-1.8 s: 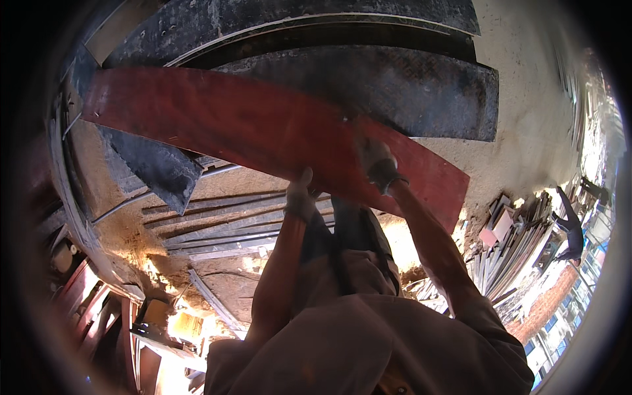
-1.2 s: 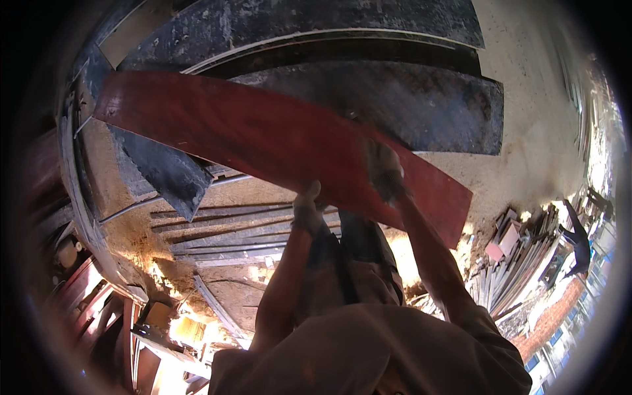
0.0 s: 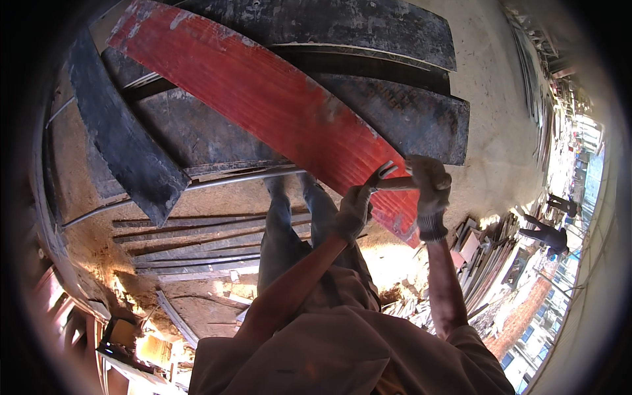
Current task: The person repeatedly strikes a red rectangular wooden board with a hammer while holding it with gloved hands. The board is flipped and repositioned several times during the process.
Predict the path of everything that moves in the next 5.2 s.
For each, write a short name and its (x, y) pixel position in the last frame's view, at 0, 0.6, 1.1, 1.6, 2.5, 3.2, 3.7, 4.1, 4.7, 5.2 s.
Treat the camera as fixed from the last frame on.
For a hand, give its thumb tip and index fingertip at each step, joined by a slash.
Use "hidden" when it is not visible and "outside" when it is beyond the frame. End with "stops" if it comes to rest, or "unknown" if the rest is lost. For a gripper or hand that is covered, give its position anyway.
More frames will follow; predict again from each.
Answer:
red wooden board: (281, 109) (310, 130) (323, 140) (286, 107) (307, 128) (291, 119) (297, 113) (321, 100) (333, 119) (288, 126)
claw hammer with wooden handle: (394, 183) (364, 127) (367, 192) (316, 167) (321, 175) (446, 195) (454, 184) (510, 192) (503, 173) (336, 75)
left hand: (369, 189)/(373, 194) (301, 111)/(268, 90) (296, 114)/(263, 90) (285, 126)/(267, 97) (277, 127)/(264, 95) (292, 146)/(256, 144) (307, 143)/(289, 150) (315, 120)/(315, 118) (331, 149)/(328, 151) (227, 108)/(202, 109)
right hand: (410, 168)/(411, 168) (344, 97)/(343, 103) (339, 174)/(340, 178) (294, 159)/(302, 165) (274, 166)/(279, 169) (409, 186)/(418, 180) (423, 197)/(428, 187) (491, 196)/(485, 192) (493, 168)/(499, 172) (355, 18)/(362, 43)

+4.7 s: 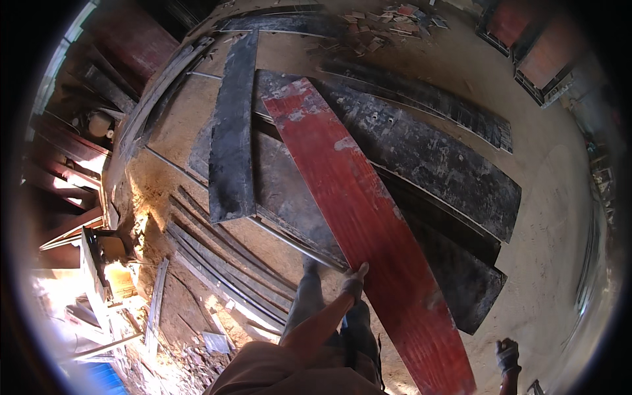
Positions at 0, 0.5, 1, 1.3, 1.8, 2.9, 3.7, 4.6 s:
red wooden board: (380, 242) (342, 229) (329, 212) (329, 203) (325, 195) (346, 238) (339, 211) (339, 211)
claw hammer with wooden handle: (504, 351) (392, 215) (333, 149) (322, 138) (333, 163) (374, 234) hidden hidden
left hand: (366, 264)/(364, 266) (311, 186)/(295, 175) (305, 164)/(293, 152) (306, 167)/(295, 155) (306, 166)/(295, 153) (305, 176)/(298, 156) (300, 244)/(293, 232) (284, 288)/(289, 289)
right hand: (496, 344)/(500, 349) (416, 168)/(415, 190) (325, 100)/(331, 114) (305, 106)/(314, 114) (318, 144)/(320, 146) (378, 199)/(384, 216) (318, 281)/(321, 279) (347, 265)/(349, 258)

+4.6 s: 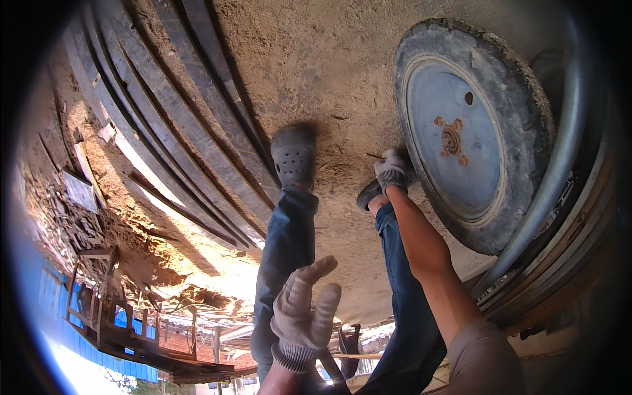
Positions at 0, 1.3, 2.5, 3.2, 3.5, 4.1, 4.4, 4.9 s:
red wooden board: (570, 281) (570, 281) (570, 281) (570, 281) (570, 281) (570, 281) (546, 319) (499, 372)
claw hammer with wooden handle: hidden (537, 287) (537, 287) (537, 287) (518, 301) (483, 307) (478, 311) (491, 351)
left hand: (339, 290)/(326, 264) (489, 370)/(478, 326) unknown
right hand: (375, 162)/(385, 154) (453, 306)/(441, 309) (476, 319)/(481, 312) (541, 271)/(561, 258) (517, 285)/(534, 274) (465, 319)/(479, 302) (461, 323)/(468, 310) (460, 394)/(459, 389)

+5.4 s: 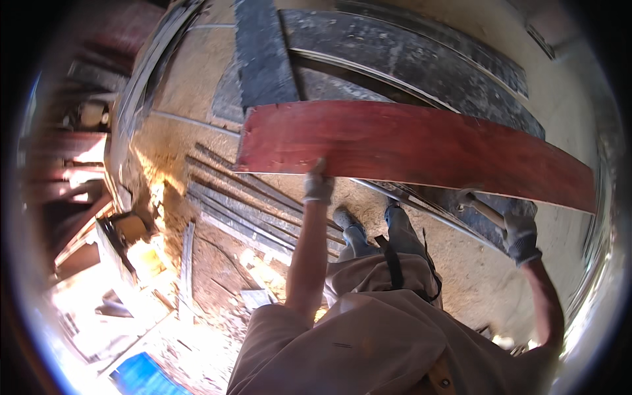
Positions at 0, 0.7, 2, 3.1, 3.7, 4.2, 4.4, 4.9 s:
red wooden board: (425, 146) (410, 158) (356, 160) (352, 170) (347, 175) (351, 168) stops
claw hammer with wooden handle: (486, 210) (458, 188) (343, 192) (319, 180) (323, 181) (330, 165) (317, 175) (330, 177)
left hand: (322, 160)/(321, 154) (310, 194)/(326, 190) (314, 194)/(328, 191) (309, 202)/(318, 182) (307, 206)/(319, 184) (310, 205)/(326, 183) (309, 204)/(319, 182) (312, 204)/(325, 183)
right hand: (495, 229)/(505, 224) (457, 211)/(459, 208) (336, 202)/(344, 191) (313, 192)/(325, 179) (318, 191)/(329, 178) (321, 184)/(333, 171) (310, 190)/(311, 175) (327, 186)/(342, 182)

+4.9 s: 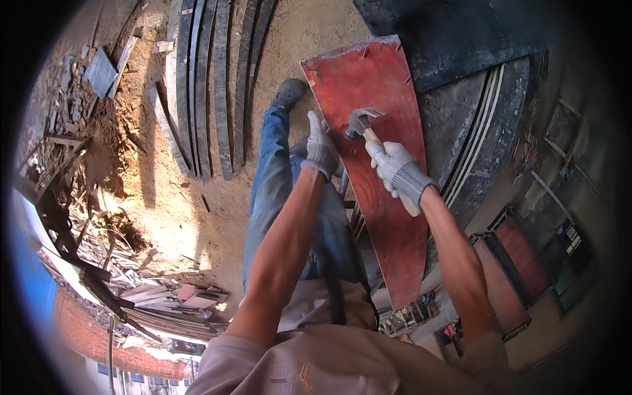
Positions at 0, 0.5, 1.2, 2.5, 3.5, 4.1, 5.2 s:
claw hammer with wooden handle: (370, 136) (394, 130) (368, 155) (372, 126) (428, 94) (417, 103) (416, 54)
left hand: (312, 109)/(341, 111) (310, 114)/(340, 119) (309, 120)/(340, 119) (323, 120)/(344, 117) (332, 106)/(331, 103) (327, 106)/(326, 105) (331, 110)/(327, 108)
right hand: (368, 148)/(377, 169) (381, 139)/(385, 150) (368, 168)/(376, 176) (373, 140)/(373, 150) (418, 109)/(428, 109) (406, 121)/(412, 123) (408, 63)/(408, 79)

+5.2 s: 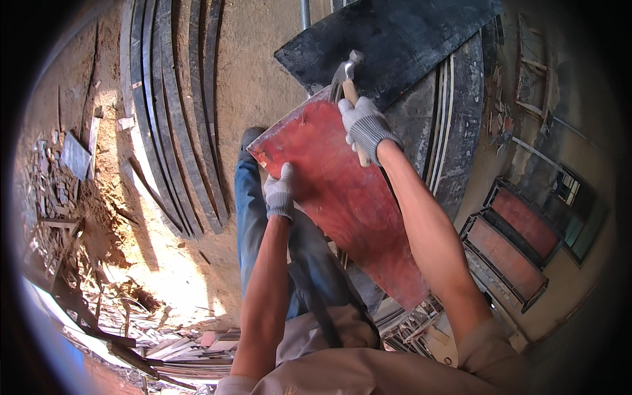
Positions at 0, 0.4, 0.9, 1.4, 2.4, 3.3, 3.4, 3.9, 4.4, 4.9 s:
claw hammer with wooden handle: (350, 91) (344, 123) (356, 107) (320, 138) (263, 166) (270, 151) (265, 158) (265, 163) (273, 159) (267, 159)
left hand: (287, 163)/(284, 160) (287, 165)/(284, 164) (290, 162)/(288, 162) (292, 162)/(291, 161) (303, 160)/(301, 159) (307, 158)/(304, 157) (306, 156)/(304, 155) (306, 159)/(302, 158) (309, 160)/(304, 159) (304, 160)/(303, 159)
right hand: (343, 104)/(348, 119) (329, 138)/(346, 142) (338, 127)/(351, 134) (311, 158)/(327, 159) (287, 170)/(291, 157) (294, 162)/(306, 146) (286, 167)/(297, 153) (291, 168)/(302, 154) stops

